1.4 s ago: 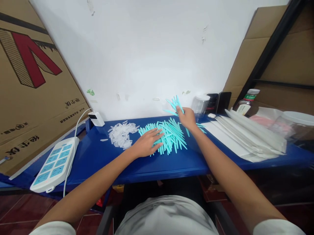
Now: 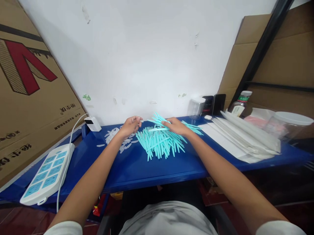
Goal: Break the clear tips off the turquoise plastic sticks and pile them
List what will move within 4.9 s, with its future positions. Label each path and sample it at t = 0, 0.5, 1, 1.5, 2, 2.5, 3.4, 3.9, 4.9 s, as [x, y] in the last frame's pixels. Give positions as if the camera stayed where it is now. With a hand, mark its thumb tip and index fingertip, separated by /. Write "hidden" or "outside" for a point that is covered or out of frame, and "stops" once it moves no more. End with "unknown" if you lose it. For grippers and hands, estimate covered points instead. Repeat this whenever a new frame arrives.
bunch of turquoise plastic sticks: [163, 122] [160, 125] [160, 124] [159, 125] [160, 125] [159, 125] stops
handful of clear plastic tips: [136, 122] [137, 125] [136, 126] [136, 127] [136, 125] [136, 126] [139, 126] [139, 125] [140, 129]
left hand: [142, 117]/[143, 120] [143, 120]/[144, 122] [142, 121]/[141, 122] [141, 120]/[140, 123] [141, 119]/[140, 121] [142, 120]/[143, 123] [147, 125]/[145, 125] [145, 123]/[145, 124] [150, 128]/[148, 128]
right hand: [162, 122]/[163, 129] [159, 126]/[162, 133] [159, 126]/[162, 133] [159, 126]/[162, 133] [159, 126]/[162, 133] [159, 127]/[163, 134] [159, 127]/[163, 134] [159, 127]/[164, 134] [158, 130]/[168, 132]

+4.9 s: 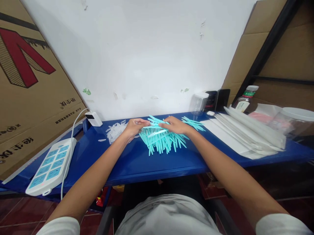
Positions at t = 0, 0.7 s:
left hand: [151, 123]/[149, 124] [141, 121]/[145, 117]

